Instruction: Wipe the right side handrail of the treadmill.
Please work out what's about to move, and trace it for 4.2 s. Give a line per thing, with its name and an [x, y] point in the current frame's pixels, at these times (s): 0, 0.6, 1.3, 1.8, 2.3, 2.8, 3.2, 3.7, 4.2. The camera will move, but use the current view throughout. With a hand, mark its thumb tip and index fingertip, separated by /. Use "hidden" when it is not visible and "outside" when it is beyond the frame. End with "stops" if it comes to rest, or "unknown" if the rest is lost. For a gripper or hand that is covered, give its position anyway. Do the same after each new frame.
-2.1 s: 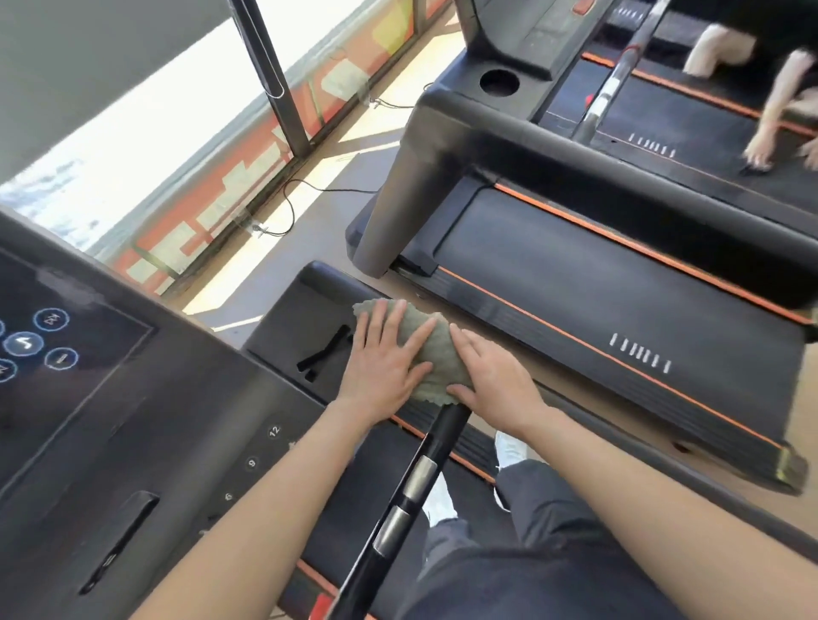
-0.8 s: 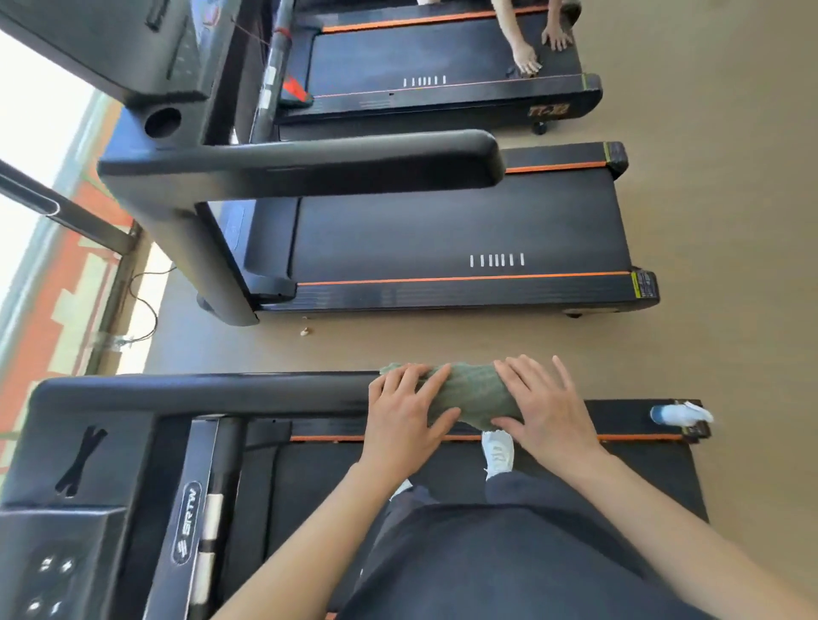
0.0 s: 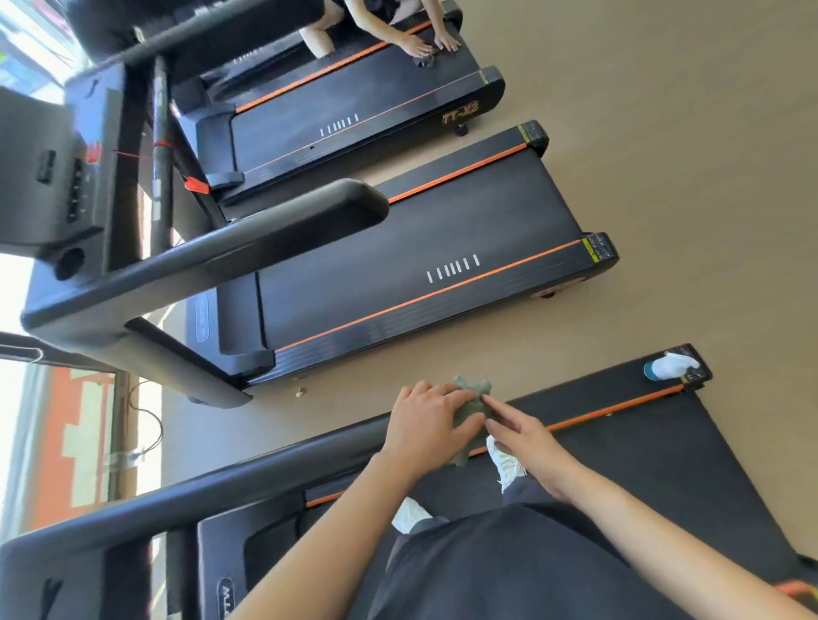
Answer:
green cleaning cloth: [469, 407] [426, 422] [275, 468] [189, 501] [172, 500] [156, 420] [220, 461] [258, 462] [367, 423]
left hand: [480, 412]/[472, 396] [419, 429]/[406, 397] [264, 476]/[260, 447] [160, 496]/[156, 492] [123, 495]/[114, 498] [129, 434]/[124, 433] [204, 481]/[202, 484] [252, 456]/[276, 448] [349, 438]/[370, 425]
right hand: [485, 426]/[480, 394] [434, 426]/[425, 396] [280, 474]/[277, 437] [194, 509]/[201, 472] [170, 482]/[171, 482] [191, 411]/[192, 403] [230, 436]/[262, 460] [246, 453]/[268, 453] [356, 424]/[387, 416]

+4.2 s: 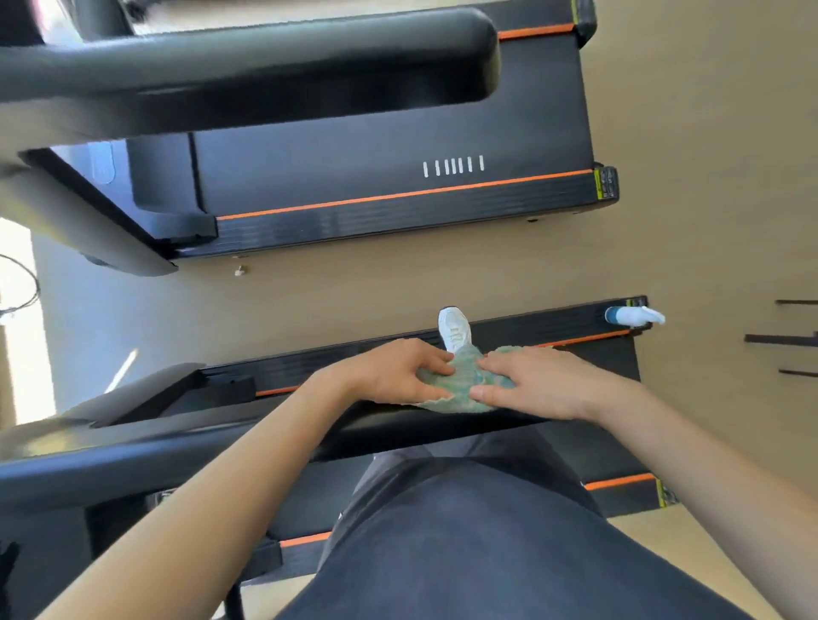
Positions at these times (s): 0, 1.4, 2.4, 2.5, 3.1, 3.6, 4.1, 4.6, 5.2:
green cleaning cloth: [463, 381] [510, 381] [229, 433] [197, 441] outside outside [8, 562] [95, 488] [186, 460]
left hand: [446, 399]/[453, 378] [512, 403]/[502, 361] [220, 449]/[228, 403] [182, 458]/[192, 410] [0, 512]/outside outside [56, 598]/outside [118, 530]/[74, 499] [147, 453]/[141, 431]
right hand: [469, 389]/[478, 372] [525, 390]/[511, 356] [238, 444]/[230, 410] [198, 453]/[193, 418] [0, 515]/outside outside [96, 563]/[27, 537] [159, 503]/[136, 457] [159, 442]/[162, 442]

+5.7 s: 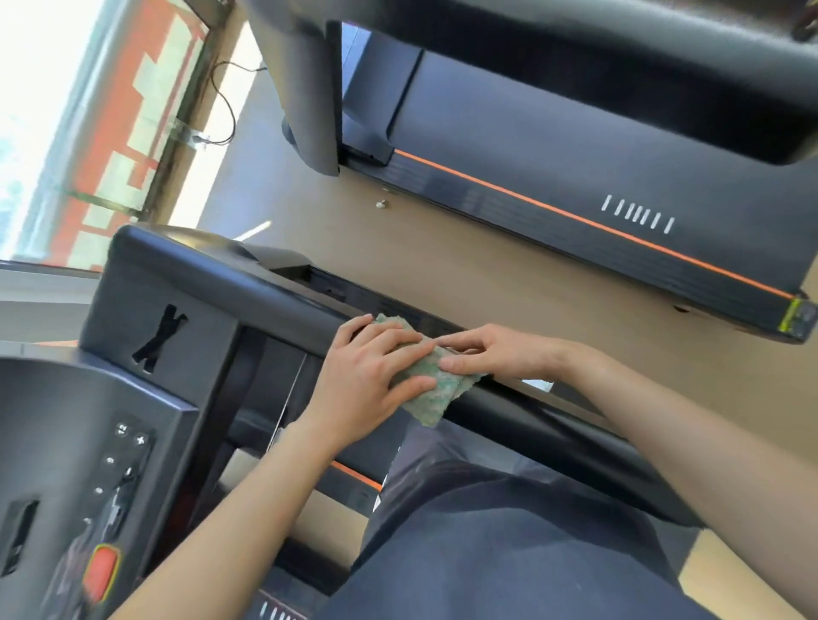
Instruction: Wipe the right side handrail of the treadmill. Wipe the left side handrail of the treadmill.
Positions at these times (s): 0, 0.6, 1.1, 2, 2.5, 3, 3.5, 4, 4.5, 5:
green cleaning cloth: [432, 377] [604, 449] [643, 480] [498, 541] [406, 418] [360, 376] [406, 399] [422, 401] [561, 467] [621, 498]
left hand: [432, 372]/[425, 340] [617, 479]/[599, 428] [664, 522]/[644, 515] [477, 525]/[493, 522] [392, 424]/[403, 413] [344, 389]/[352, 364] [371, 399]/[400, 381] [390, 400]/[418, 376] [527, 455]/[559, 443] [590, 481]/[612, 472]
right hand: [437, 367]/[424, 349] [623, 465]/[588, 416] [672, 510]/[666, 475] [510, 549]/[497, 541] [500, 457]/[478, 387] [505, 448]/[480, 384] [504, 448]/[479, 383] [504, 448]/[483, 380] [558, 480]/[544, 402] [647, 505]/[645, 455]

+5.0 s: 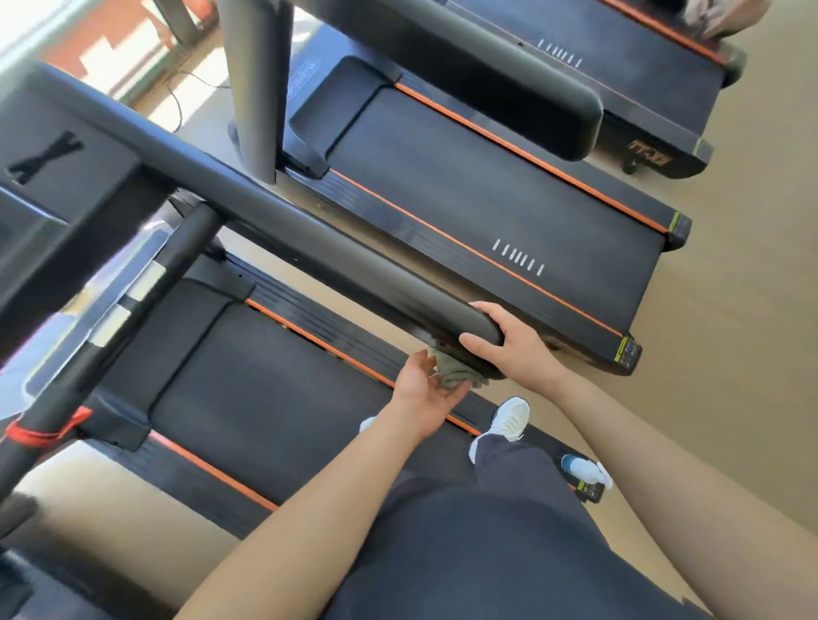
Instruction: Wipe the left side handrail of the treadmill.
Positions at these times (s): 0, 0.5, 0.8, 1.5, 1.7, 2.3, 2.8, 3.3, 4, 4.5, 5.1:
green cleaning cloth: [455, 371] [354, 303] [386, 320] [342, 291] [365, 300] [558, 296] [683, 241] [708, 217] [661, 176] [616, 108] [587, 97]
left hand: [431, 352]/[452, 355] [342, 303]/[354, 297] [380, 321]/[382, 311] [346, 286]/[339, 280] [385, 305]/[372, 293] [562, 279]/[550, 282] [685, 235]/[669, 240] [671, 237]/[645, 190] [625, 192]/[621, 190] [604, 127]/[594, 121] [574, 101]/[541, 90]
right hand: [463, 338]/[467, 310] [463, 336]/[466, 312] [462, 336]/[466, 310] [467, 328]/[467, 308] [467, 328]/[469, 308] [591, 290]/[565, 278] [697, 253]/[694, 235] [723, 200]/[725, 200] [721, 143]/[724, 142] [642, 80]/[644, 79] [608, 86]/[601, 59]

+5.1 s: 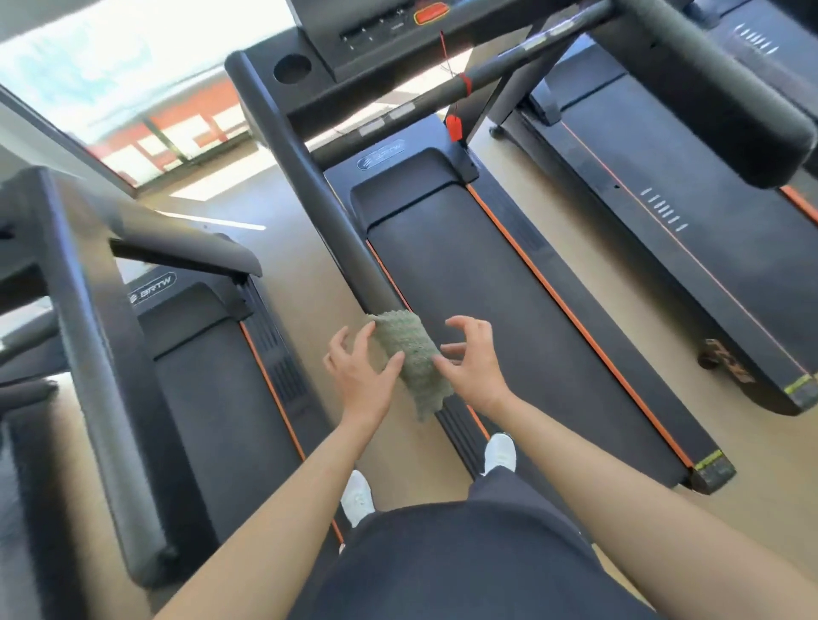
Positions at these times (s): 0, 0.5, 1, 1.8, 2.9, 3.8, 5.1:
green cleaning cloth: [413, 358] [414, 356] [401, 348] [398, 320] [325, 207] [269, 112] [268, 65]
left hand: [399, 356]/[375, 329] [422, 396]/[405, 359] [406, 361]/[389, 332] [388, 304]/[361, 283] [322, 195]/[301, 206] [288, 123]/[250, 129] [257, 66]/[239, 53]
right hand: [439, 358]/[444, 328] [450, 393]/[441, 368] [420, 360]/[411, 327] [399, 308]/[383, 275] [331, 202]/[305, 184] [270, 107]/[240, 95] [272, 52]/[251, 35]

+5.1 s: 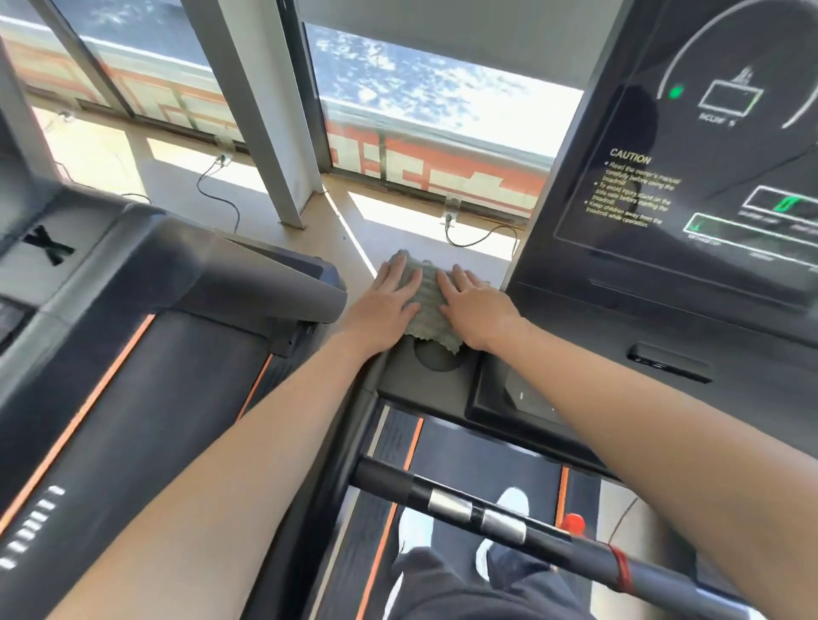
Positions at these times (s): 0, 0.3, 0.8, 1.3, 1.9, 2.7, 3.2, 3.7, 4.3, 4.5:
green cleaning cloth: [429, 307] [431, 319] [418, 384] [395, 369] [380, 321] [427, 341] [428, 342] [443, 299] [399, 368] [419, 391]
left hand: [416, 301]/[416, 268] [411, 340]/[418, 311] [389, 431]/[406, 386] [370, 403]/[364, 357] [374, 419]/[333, 369] [373, 415]/[336, 376] [371, 417]/[330, 371] [371, 416]/[331, 370] [365, 422]/[342, 376] [366, 432]/[361, 390]
right hand: [443, 303]/[443, 265] [457, 343]/[446, 304] [442, 453]/[449, 399] [391, 430]/[393, 374] [374, 344]/[369, 307] [403, 391]/[413, 352] [402, 394]/[418, 351] [425, 336]/[441, 294] [408, 437]/[395, 394] [434, 452]/[436, 447]

